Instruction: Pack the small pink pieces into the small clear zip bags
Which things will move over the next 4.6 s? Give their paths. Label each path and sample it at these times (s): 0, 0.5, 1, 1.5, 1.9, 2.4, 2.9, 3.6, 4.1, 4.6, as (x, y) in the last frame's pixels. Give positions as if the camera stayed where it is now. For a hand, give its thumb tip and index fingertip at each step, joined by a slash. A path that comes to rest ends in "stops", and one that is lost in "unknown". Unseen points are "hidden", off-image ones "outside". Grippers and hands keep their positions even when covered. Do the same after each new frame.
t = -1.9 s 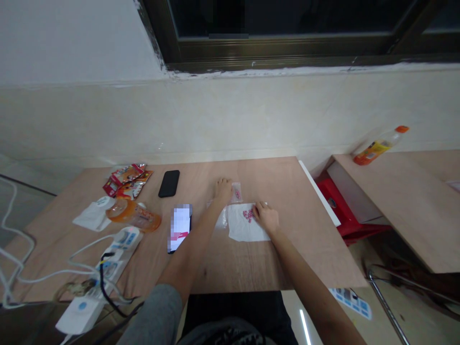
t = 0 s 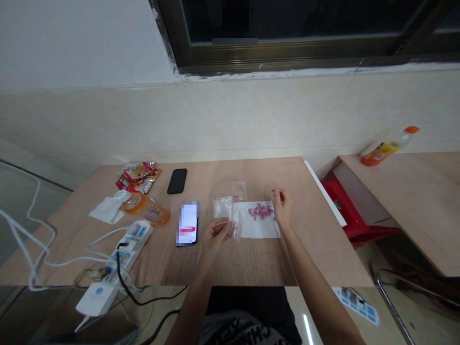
small clear zip bag: (234, 226) (243, 233) (247, 244) (249, 247) (251, 247) (251, 258) (240, 261) (231, 257) (232, 251) (222, 228)
left hand: (232, 223)/(228, 221) (249, 233)/(239, 235) (250, 235)/(245, 241) (246, 242)/(243, 254) (248, 246)/(246, 256) (234, 243)/(242, 244) (227, 266)/(229, 252) (229, 261)/(220, 245) (226, 253)/(223, 238) (215, 236)/(211, 226)
right hand: (275, 192)/(271, 195) (245, 231)/(248, 245) (249, 236)/(250, 253) (252, 243)/(256, 257) (259, 247)/(255, 246) (265, 253)/(257, 255) (249, 250)/(246, 252) (237, 246)/(239, 254) (238, 241)/(234, 245) (257, 221)/(257, 232)

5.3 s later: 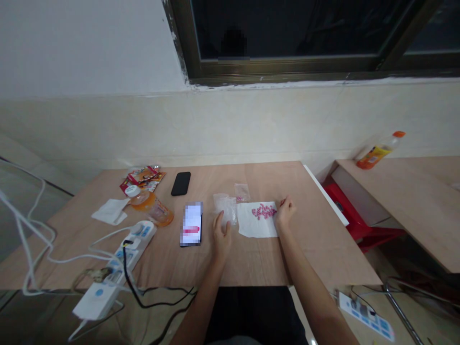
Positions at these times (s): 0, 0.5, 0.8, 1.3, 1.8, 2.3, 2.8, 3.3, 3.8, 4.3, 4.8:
left hand: (228, 221)/(224, 212) (227, 223)/(225, 215) (227, 223)/(225, 217) (227, 223)/(221, 215) (230, 223)/(217, 212) (235, 213)/(230, 200) unknown
right hand: (290, 196)/(282, 206) (270, 190)/(270, 201) (262, 192)/(265, 204) (260, 195)/(262, 205) (260, 196)/(262, 203) (261, 194)/(262, 202) (291, 194)/(290, 197) (287, 210)/(287, 211) (276, 205)/(274, 203) (278, 200)/(277, 198) (277, 200)/(277, 201)

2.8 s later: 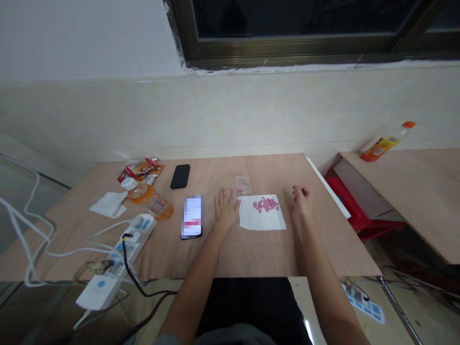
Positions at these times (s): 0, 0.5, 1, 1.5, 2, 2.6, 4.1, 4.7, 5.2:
small clear zip bag: (243, 186) (243, 186) (243, 186) (243, 186) (243, 186) (243, 186) (277, 216) (262, 231) (254, 234)
right hand: (294, 187)/(292, 190) (288, 203)/(288, 204) (277, 198)/(276, 196) (279, 193)/(279, 191) (279, 193)/(278, 194) (257, 188)/(255, 188) (292, 216)/(291, 215) (264, 223)/(262, 217) (256, 227)/(257, 231)

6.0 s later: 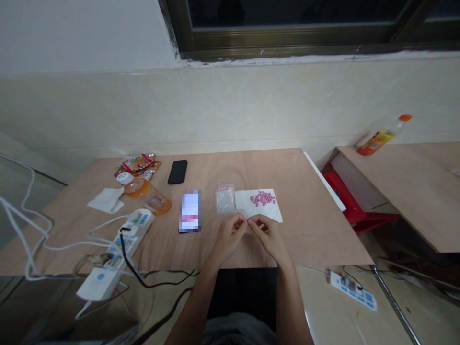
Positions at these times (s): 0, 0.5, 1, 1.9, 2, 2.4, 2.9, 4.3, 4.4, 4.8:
small clear zip bag: (247, 223) (247, 223) (246, 216) (254, 221) (254, 220) (259, 220) (255, 219) (233, 210) (232, 208) (227, 204)
left hand: (248, 223)/(247, 229) (245, 222)/(245, 229) (250, 228)/(240, 211) (251, 231)/(256, 214) (252, 234)/(256, 214) (251, 233)/(242, 207) (244, 227)/(244, 210) (232, 218)/(232, 209) (229, 217)/(229, 208) (224, 215)/(222, 206)
right hand: (249, 221)/(246, 226) (253, 216)/(251, 222) (255, 220)/(252, 222) (250, 226)/(249, 233) (251, 224)/(250, 234) (274, 212)/(262, 213) (264, 213)/(258, 215) (273, 206)/(272, 219) (280, 198)/(277, 211) (277, 177)/(273, 188)

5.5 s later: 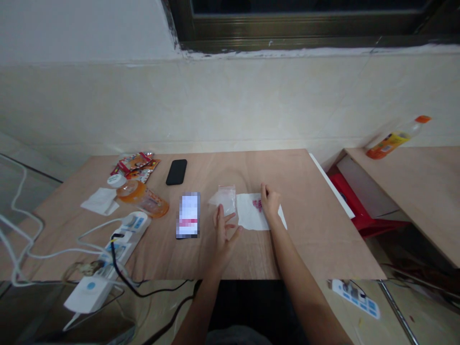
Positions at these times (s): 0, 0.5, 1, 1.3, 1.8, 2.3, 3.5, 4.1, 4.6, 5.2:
left hand: (240, 226)/(220, 204) (245, 229)/(228, 213) (236, 220)/(223, 205) (240, 201)/(228, 186) (237, 197)/(228, 186) unknown
right hand: (263, 185)/(261, 196) (263, 184)/(261, 195) (263, 185)/(262, 194) (263, 185)/(262, 193) (268, 184)/(265, 191) (241, 260)/(241, 260) (285, 212)/(284, 212) (284, 212)/(283, 212) (284, 212)/(283, 212) (283, 200)/(282, 199)

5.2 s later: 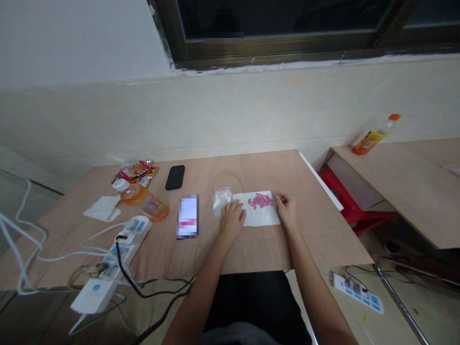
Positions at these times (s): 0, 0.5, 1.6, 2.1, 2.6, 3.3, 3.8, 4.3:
right hand: (276, 196)/(275, 196) (271, 192)/(270, 192) (270, 191)/(271, 191) (270, 189)/(270, 191) (273, 187)/(274, 187) stops

